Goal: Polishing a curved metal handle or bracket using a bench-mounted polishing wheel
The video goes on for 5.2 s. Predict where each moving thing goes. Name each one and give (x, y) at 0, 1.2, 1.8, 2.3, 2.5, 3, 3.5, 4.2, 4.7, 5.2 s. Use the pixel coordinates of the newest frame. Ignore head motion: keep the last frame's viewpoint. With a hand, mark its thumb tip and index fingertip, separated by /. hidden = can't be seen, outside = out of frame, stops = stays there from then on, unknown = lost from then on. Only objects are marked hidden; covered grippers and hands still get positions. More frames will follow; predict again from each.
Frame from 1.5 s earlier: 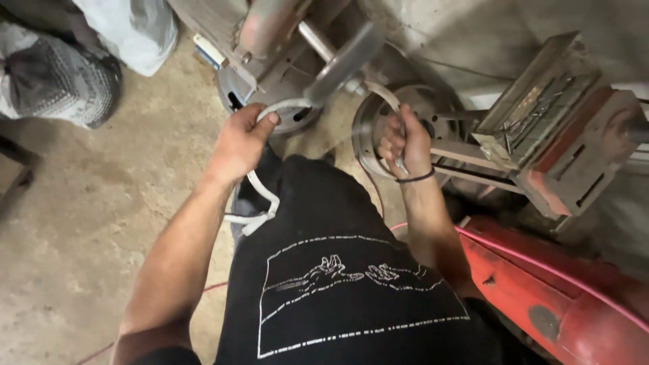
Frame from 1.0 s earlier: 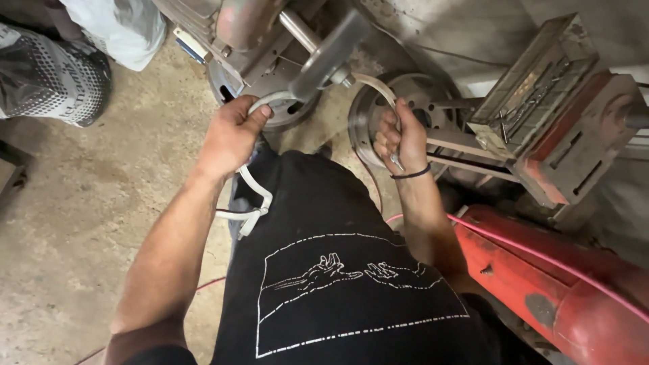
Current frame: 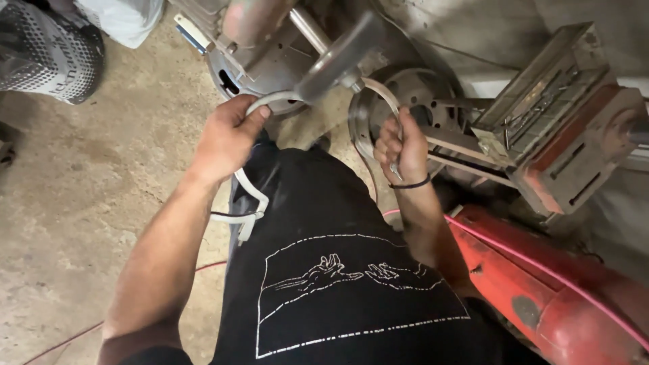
curved hinged metal clamp: (278, 96) (306, 133) (292, 114) (290, 113) (287, 111) (286, 111) (276, 111) (267, 114) (260, 117) (303, 142)
left hand: (264, 108)/(268, 107) (301, 137)/(296, 129) (294, 118)/(288, 109) (294, 115)/(289, 108) (292, 115)/(287, 107) (289, 117)/(285, 108) (277, 118)/(272, 109) (262, 125)/(255, 117) (244, 130)/(239, 124) (292, 154)/(282, 154)
right hand: (405, 107)/(394, 130) (375, 146)/(353, 165) (362, 133)/(347, 157) (364, 132)/(348, 154) (363, 130)/(351, 153) (362, 122)/(357, 150) (349, 117)/(349, 145) (334, 117)/(338, 137) (318, 115)/(323, 137) (334, 154)/(330, 141)

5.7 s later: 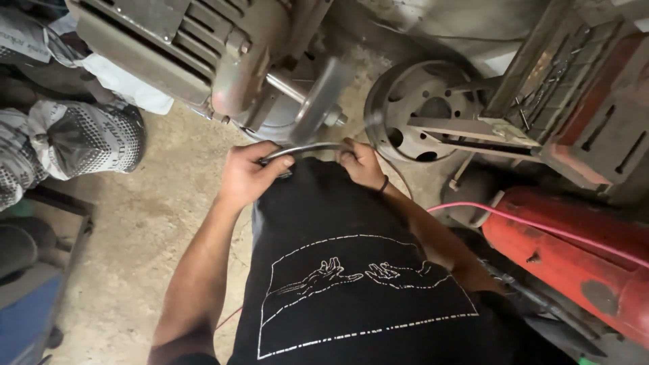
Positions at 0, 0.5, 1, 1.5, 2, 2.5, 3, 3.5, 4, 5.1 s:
curved hinged metal clamp: (306, 148) (280, 146) (274, 152) (290, 146) (307, 155) (316, 142) (283, 145) (273, 145) (290, 144) (302, 181)
left hand: (292, 157)/(282, 162) (272, 155)/(267, 164) (260, 166)/(256, 175) (279, 158)/(273, 167) (294, 166)/(285, 170) (299, 149)/(290, 154) (276, 154)/(272, 157) (256, 156)/(252, 162) (290, 149)/(284, 154) (316, 182)/(318, 176)
right hand: (338, 149)/(339, 154) (330, 146)/(328, 153) (317, 145)/(315, 151) (336, 149)/(337, 151) (336, 159)/(334, 142) (346, 147)/(347, 137) (327, 142)/(330, 131) (309, 140)/(315, 140) (342, 142)/(344, 135) (346, 198)/(344, 200)

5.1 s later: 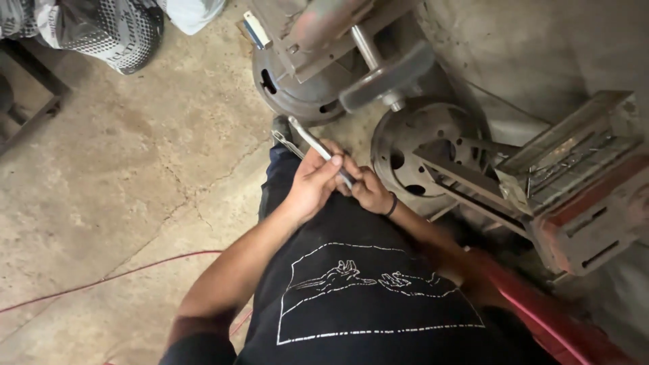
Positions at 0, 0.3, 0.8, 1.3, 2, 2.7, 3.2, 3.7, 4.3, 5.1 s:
curved hinged metal clamp: (320, 151) (366, 146) (371, 135) (371, 130) (369, 127) (332, 160) (279, 156) (247, 163) (239, 220) (324, 212)
left hand: (337, 157)/(340, 152) (387, 154)/(386, 156) (393, 136)/(392, 142) (394, 130)/(392, 136) (387, 126)/(383, 133) (357, 179)/(356, 169) (302, 161)/(304, 151) (258, 215)/(246, 186) (239, 227)/(234, 214) (325, 220)/(317, 208)
right hand: (354, 185)/(348, 187) (391, 180)/(383, 204) (388, 163)/(386, 196) (387, 161)/(386, 188) (389, 149)/(384, 186) (357, 184)/(353, 173) unknown

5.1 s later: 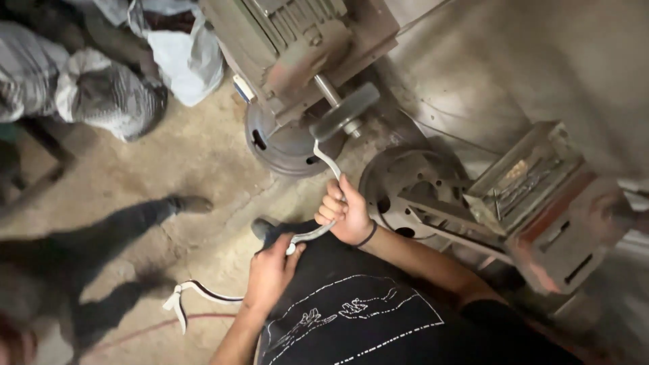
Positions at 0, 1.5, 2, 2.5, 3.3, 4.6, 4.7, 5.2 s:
curved hinged metal clamp: (300, 239) (317, 226) (316, 225) (318, 223) (315, 223) (264, 275) (260, 281) (184, 300)
left hand: (302, 248)/(295, 238) (320, 235)/(314, 227) (320, 236)/(313, 229) (322, 234)/(313, 226) (320, 232)/(313, 223) (271, 277)/(267, 281) (266, 284)/(262, 285) outside
right hand: (344, 175)/(340, 200) (363, 158)/(362, 180) (359, 157)/(360, 179) (366, 156)/(366, 180) (361, 155)/(362, 178) (250, 207)/(264, 226) (242, 215)/(257, 233) (187, 309)/(208, 310)

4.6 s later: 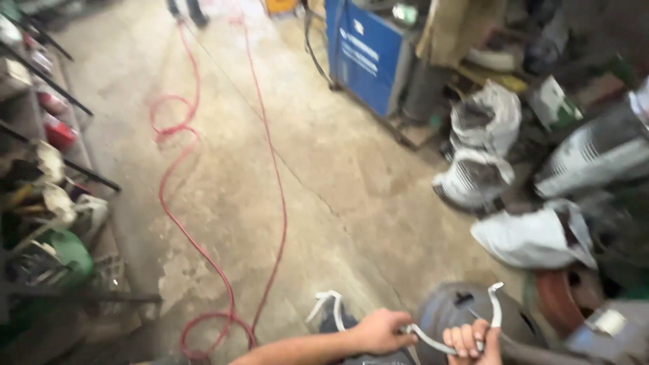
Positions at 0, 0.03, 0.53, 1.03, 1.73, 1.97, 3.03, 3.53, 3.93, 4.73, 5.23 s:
curved hinged metal clamp: (418, 333) (412, 328) (384, 255) (371, 256) (370, 259) (368, 251) (485, 350) outside outside outside outside
left hand: (416, 340)/(404, 332) (409, 334)/(400, 326) (223, 193)/(231, 187) (215, 181)/(214, 168) (349, 295)/(357, 284) (351, 275)/(361, 265) outside/(485, 355) outside outside/(488, 354) (508, 363)/(488, 348) (504, 359)/(483, 351)
right hand: (497, 330)/(478, 342) (486, 321)/(469, 333) (376, 257)/(371, 271) (366, 265)/(365, 273) (364, 269)/(354, 271) (363, 264)/(352, 269) outside outside outside outside outside

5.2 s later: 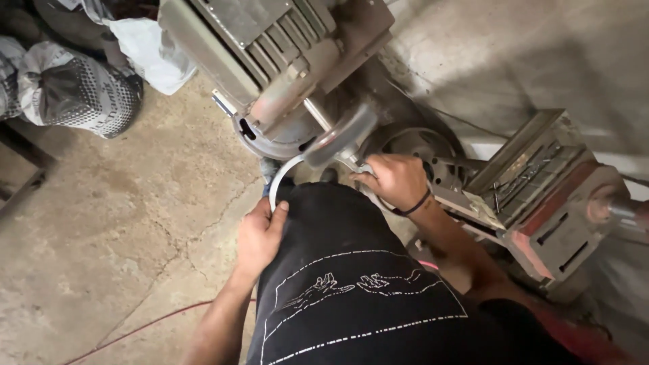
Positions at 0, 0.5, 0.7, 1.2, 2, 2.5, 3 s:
left hand: (281, 203)/(278, 218) (274, 209)/(273, 221) (284, 205)/(281, 220) (306, 201)/(302, 212) (290, 211)/(290, 220) (299, 210)/(297, 221) (289, 212)/(288, 223)
right hand: (353, 177)/(371, 171) (343, 170)/(366, 165) (351, 171)/(372, 165) (374, 172)/(392, 166) (344, 160)/(368, 156) (358, 165)/(376, 160) (347, 163)/(368, 159)

